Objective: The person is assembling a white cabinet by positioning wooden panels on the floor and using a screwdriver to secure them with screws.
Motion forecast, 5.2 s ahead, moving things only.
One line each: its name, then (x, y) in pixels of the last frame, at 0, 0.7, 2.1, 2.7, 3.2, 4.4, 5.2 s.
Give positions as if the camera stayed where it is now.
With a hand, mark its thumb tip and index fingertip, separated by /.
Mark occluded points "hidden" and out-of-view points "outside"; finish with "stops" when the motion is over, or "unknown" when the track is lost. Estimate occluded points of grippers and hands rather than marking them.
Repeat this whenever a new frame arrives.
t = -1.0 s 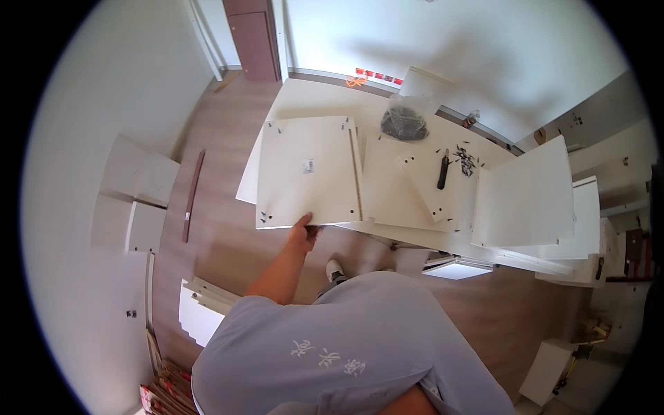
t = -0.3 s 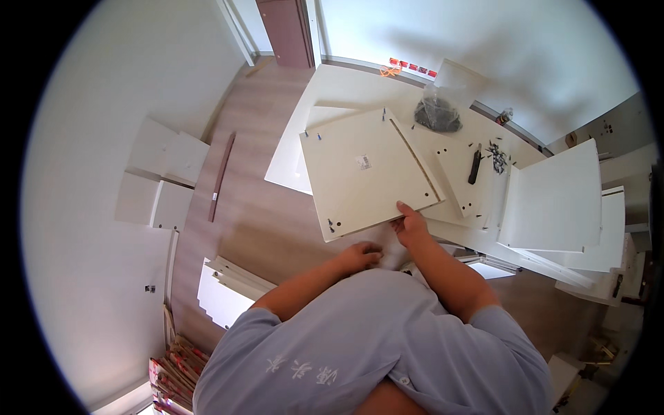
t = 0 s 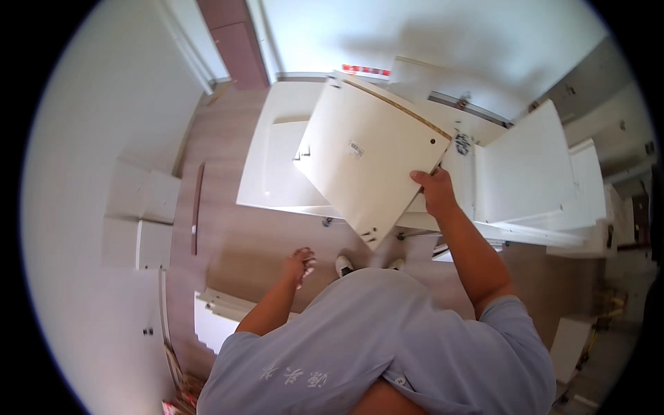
white grooved wooden panel: (365, 156) (423, 218) (547, 328) (581, 310) (589, 282) (576, 223) (575, 212)
left hand: (305, 249)/(309, 248) (351, 202)/(371, 205) (531, 283)/(521, 288) (565, 274)/(554, 283) (577, 262)/(569, 266) (556, 247)/(550, 252) (543, 240)/(534, 249)
right hand: (413, 171)/(412, 165) (507, 246)/(492, 238) (522, 394)/(526, 378) (570, 355)/(571, 347) (585, 318)/(588, 310) (583, 253)/(579, 246) (555, 287)/(549, 290)

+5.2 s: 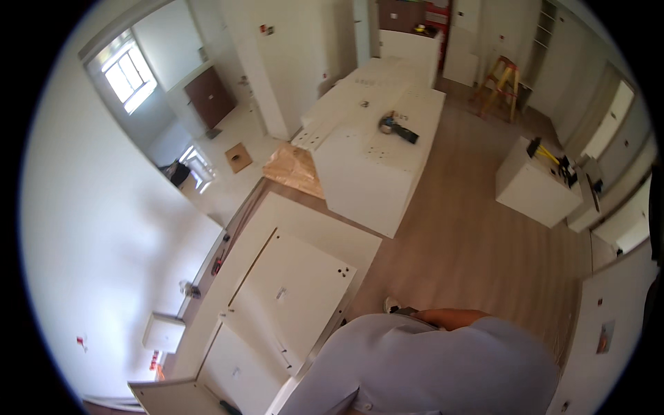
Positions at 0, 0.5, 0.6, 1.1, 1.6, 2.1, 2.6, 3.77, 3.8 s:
left hand: (306, 354)/(318, 361) (361, 287)/(362, 300) (376, 276)/(374, 289) (411, 229)/(406, 242) (431, 171)/(424, 174) (433, 120)/(426, 108) (430, 114)/(426, 105) (452, 117)/(444, 120) (453, 117)/(445, 120)
right hand: (405, 316)/(408, 317) (443, 305)/(448, 311) (454, 296)/(458, 304) (480, 277)/(479, 279) (499, 244)/(498, 246) (501, 195)/(500, 198) (492, 111)/(492, 114) (426, 40)/(427, 34) (427, 40)/(428, 35)

